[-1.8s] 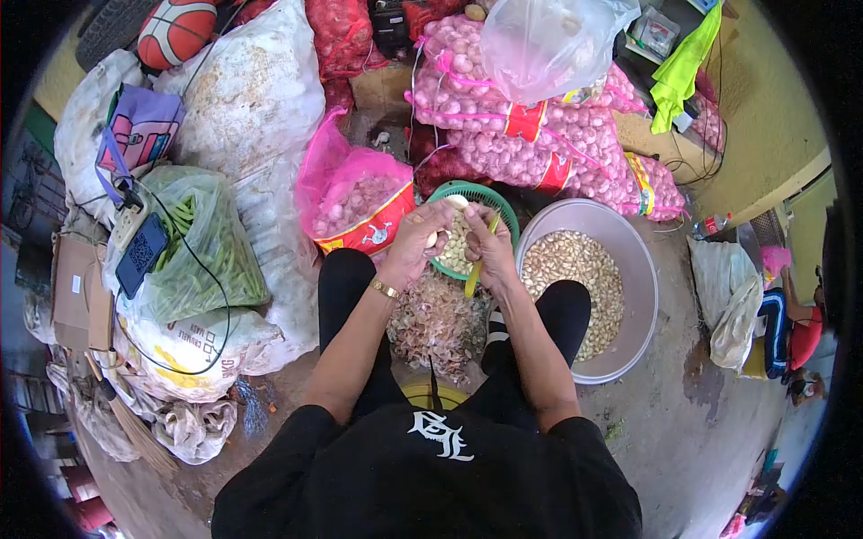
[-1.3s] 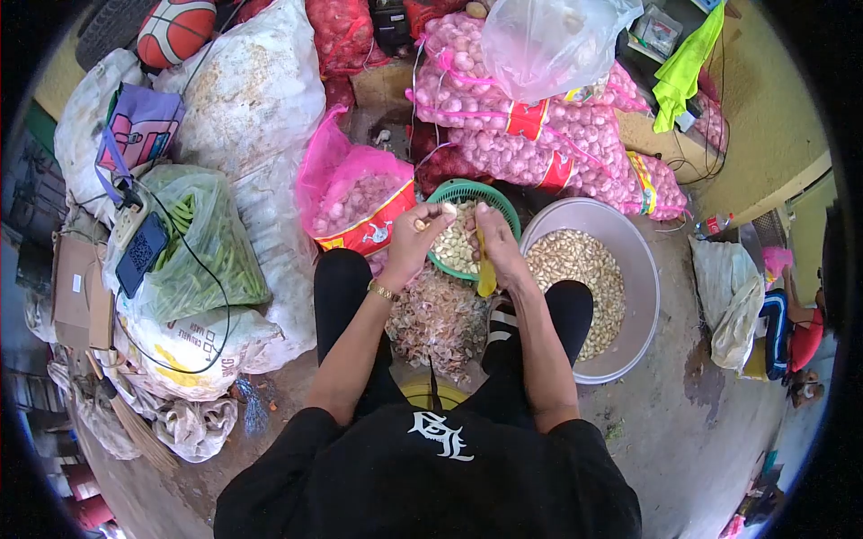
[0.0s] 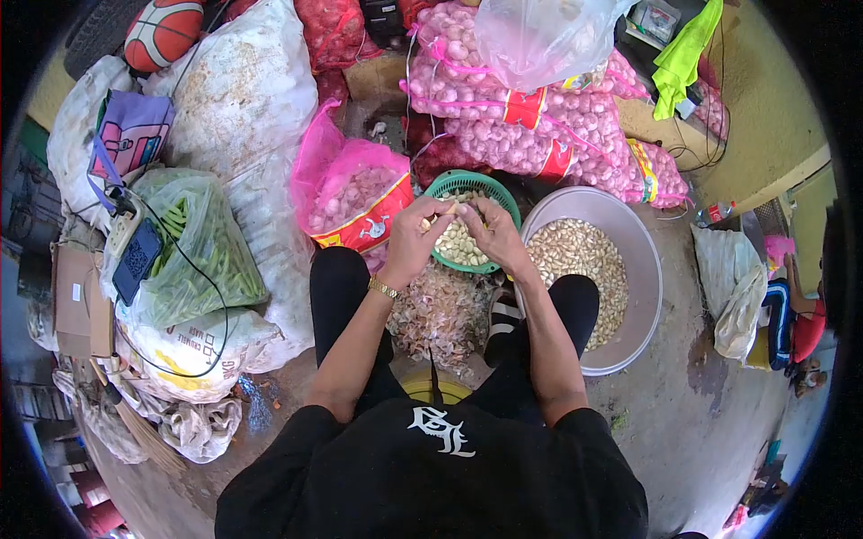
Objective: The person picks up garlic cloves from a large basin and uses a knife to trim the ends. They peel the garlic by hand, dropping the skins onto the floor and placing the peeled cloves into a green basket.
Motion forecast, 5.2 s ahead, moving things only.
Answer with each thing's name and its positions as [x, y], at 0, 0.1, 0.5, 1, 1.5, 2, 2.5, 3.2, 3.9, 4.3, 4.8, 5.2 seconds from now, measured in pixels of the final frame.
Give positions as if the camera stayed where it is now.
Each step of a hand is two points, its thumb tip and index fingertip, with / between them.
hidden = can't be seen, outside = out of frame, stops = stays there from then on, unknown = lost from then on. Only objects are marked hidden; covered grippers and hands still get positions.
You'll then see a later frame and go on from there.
small knife with yellow-green handle: [496, 256] [496, 256] [479, 222] [479, 224] [476, 228] [470, 261] [467, 252] [481, 220] [493, 235] [492, 232] [480, 232] [473, 254]
handful of unpeeled garlic cloves: [425, 225] [424, 225] [423, 224] [433, 246] [425, 244] [406, 232] [409, 234] [428, 247] [407, 228] stops
garlic clove: [452, 209] [451, 209] [448, 209] [446, 211] [444, 214] [419, 199] [424, 205] [450, 216] [439, 210] [444, 214] [444, 213] [430, 204]
left hand: [450, 218]/[449, 209] [451, 217]/[449, 208] [452, 219]/[456, 209] [451, 212]/[444, 204] [436, 209]/[451, 213] [407, 194]/[426, 192] [408, 197]/[423, 201] [448, 217]/[454, 199] [436, 217]/[438, 196] [441, 225]/[444, 203] [443, 221]/[441, 205] [424, 208]/[424, 200]
right hand: [460, 211]/[463, 214] [459, 211]/[462, 218] [459, 211]/[465, 212] [457, 215]/[462, 216] [457, 221]/[462, 224] [450, 270]/[456, 253] [446, 259]/[446, 243] [459, 208]/[460, 207] [454, 240]/[458, 227] [455, 229]/[458, 220] [453, 228]/[461, 223] [454, 260]/[455, 249]

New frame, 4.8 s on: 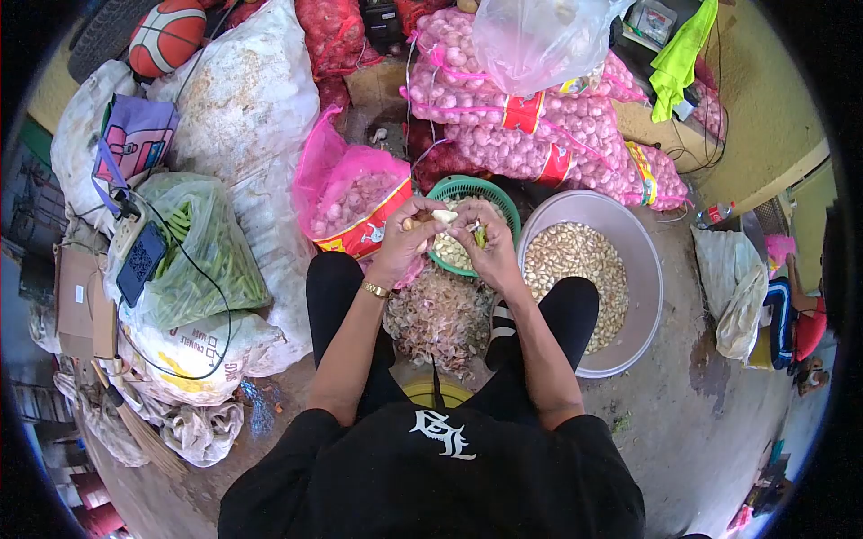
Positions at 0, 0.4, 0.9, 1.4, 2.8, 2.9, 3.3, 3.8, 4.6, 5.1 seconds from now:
small knife with yellow-green handle: [479, 234] [472, 256] [486, 241] [486, 234] [474, 244] [483, 232] [483, 227] [459, 246] [460, 236] [470, 234]
garlic clove: [444, 216] [430, 207] [449, 215] [445, 210] [433, 204] [437, 209] [445, 211] [428, 202] stops
left hand: [442, 223]/[441, 208] [424, 211]/[423, 204] [439, 222]/[439, 219] [439, 215]/[444, 210] [426, 207]/[433, 199] [430, 212]/[437, 205] [437, 222]/[442, 212] [424, 208]/[431, 203] [424, 207]/[431, 210] [416, 205]/[425, 208]
right hand: [452, 230]/[460, 226] [454, 262]/[454, 251] [453, 225]/[454, 209] [456, 220]/[456, 207] [443, 252]/[445, 244] [448, 228]/[451, 220] [455, 218]/[457, 214] [447, 240]/[447, 234] [442, 230]/[445, 225] [437, 230]/[436, 222]

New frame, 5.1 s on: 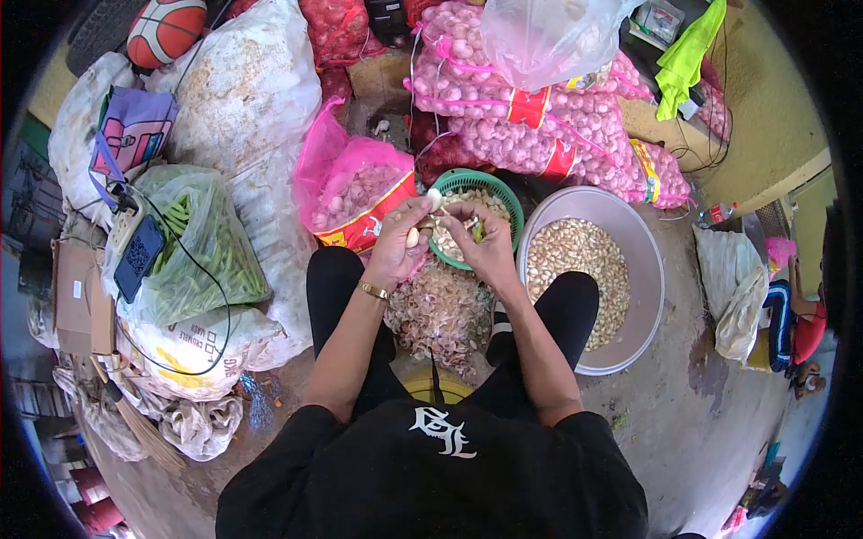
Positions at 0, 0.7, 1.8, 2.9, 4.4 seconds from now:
garlic clove: [433, 198] [445, 202] [442, 205] [454, 212] [435, 210]
left hand: [422, 199]/[431, 203] [436, 209]/[440, 206] [430, 208]/[437, 207] [444, 219]/[448, 205] [424, 203]/[439, 206]
right hand: [443, 226]/[442, 217] [456, 214]/[458, 211] [455, 211]/[456, 197] [454, 219]/[456, 210] [448, 220]/[448, 220]

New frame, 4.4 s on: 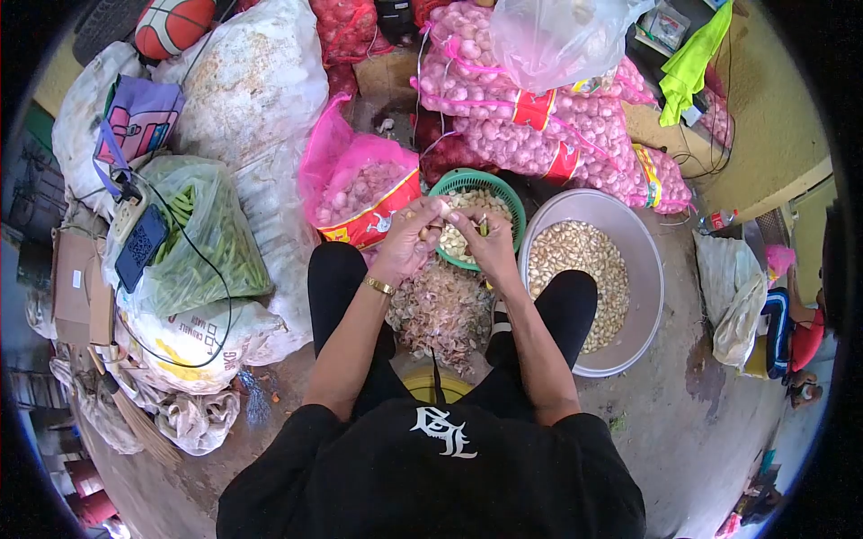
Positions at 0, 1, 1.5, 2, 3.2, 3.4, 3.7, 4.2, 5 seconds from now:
small knife with yellow-green handle: [483, 226] [469, 229] [469, 217] [466, 221] [462, 225] [458, 224] [465, 213] [475, 249] [475, 250]
handful of unpeeled garlic cloves: [426, 234] [418, 232] [416, 229] [414, 219] [412, 230] [415, 231] [414, 231] [410, 230] [408, 223]
right hand: [454, 217]/[454, 216] [448, 222]/[448, 212] [444, 220]/[451, 212] [451, 220]/[459, 211] [442, 216]/[443, 208] [442, 216]/[444, 207] [438, 215]/[444, 201] [452, 205]/[451, 210] [456, 203]/[451, 211]

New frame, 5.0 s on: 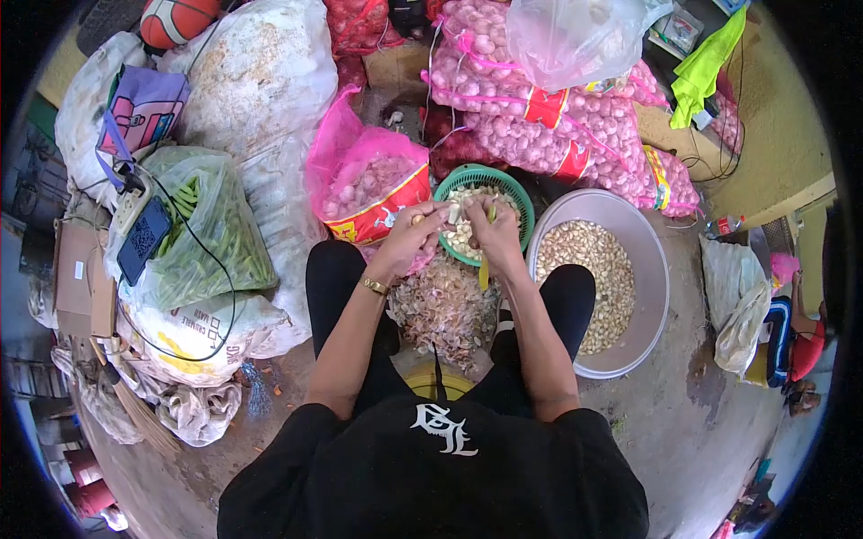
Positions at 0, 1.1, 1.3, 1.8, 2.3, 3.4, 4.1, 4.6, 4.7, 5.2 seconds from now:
small knife with yellow-green handle: [485, 249] [487, 222] [487, 219] [488, 230] [493, 220] [503, 282] [477, 259] [459, 243] [460, 255] [467, 240]
garlic clove: hidden hidden hidden hidden [451, 210] [455, 214] [459, 213] [441, 199] [428, 188] [426, 189]
left hand: [446, 210]/[457, 208] [434, 193]/[451, 198] [439, 203]/[455, 211] [424, 190]/[442, 178] [443, 209]/[454, 206] [448, 214]/[454, 210] [455, 225]/[464, 203] [436, 198]/[442, 191] [423, 189]/[430, 181] [419, 191]/[432, 181]
right hand: [468, 202]/[463, 209] [454, 218]/[457, 203] [462, 208]/[465, 195] [452, 219]/[457, 216] [463, 207]/[466, 207] [466, 202]/[461, 226] [462, 215]/[467, 211] [451, 245]/[464, 242] [442, 258]/[458, 251] [460, 249]/[468, 233]

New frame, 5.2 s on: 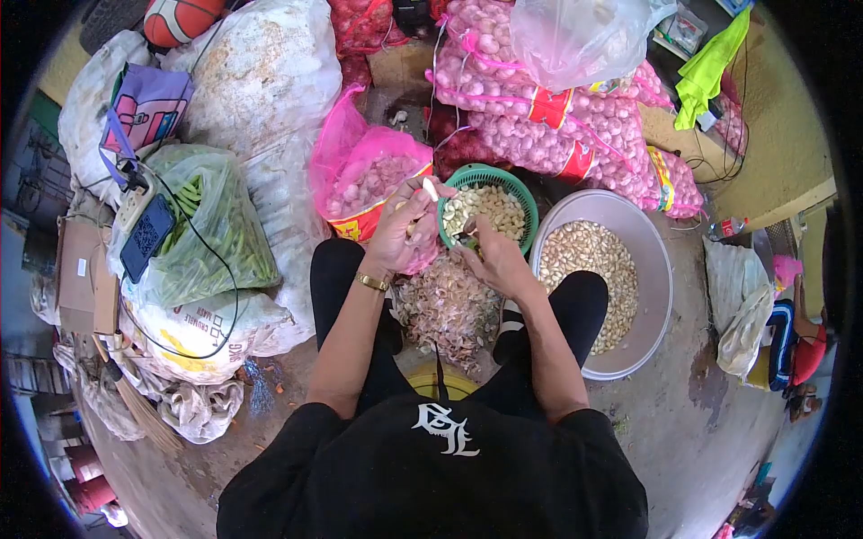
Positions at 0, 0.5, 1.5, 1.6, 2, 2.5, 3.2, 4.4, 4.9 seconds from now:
small knife with yellow-green handle: [471, 240] [486, 230] [486, 214] [490, 231] [488, 232] [489, 220] [498, 227] [502, 233] [506, 230]
handful of unpeeled garlic cloves: [410, 228] [417, 232] [422, 213] [422, 212] [423, 212] [424, 213] [422, 212] [433, 228] [449, 232]
garlic clove: [430, 189] [439, 191] [453, 198] [453, 198] [453, 196] [455, 200] [453, 199] [457, 195] [471, 203]
left hand: [422, 190]/[436, 181] [431, 192]/[445, 186] [444, 196]/[455, 193] [442, 196]/[453, 192] [443, 197]/[453, 195] [451, 201]/[456, 197] [447, 198]/[456, 196] [444, 193]/[461, 195] [463, 199]/[471, 201]
right hand: [464, 249]/[471, 233] [462, 223]/[460, 210] [466, 208]/[464, 201] [467, 204]/[465, 200] [460, 200]/[459, 199] [466, 203]/[466, 205] [468, 216]/[472, 205] [472, 220]/[474, 214] [479, 217]/[478, 218]

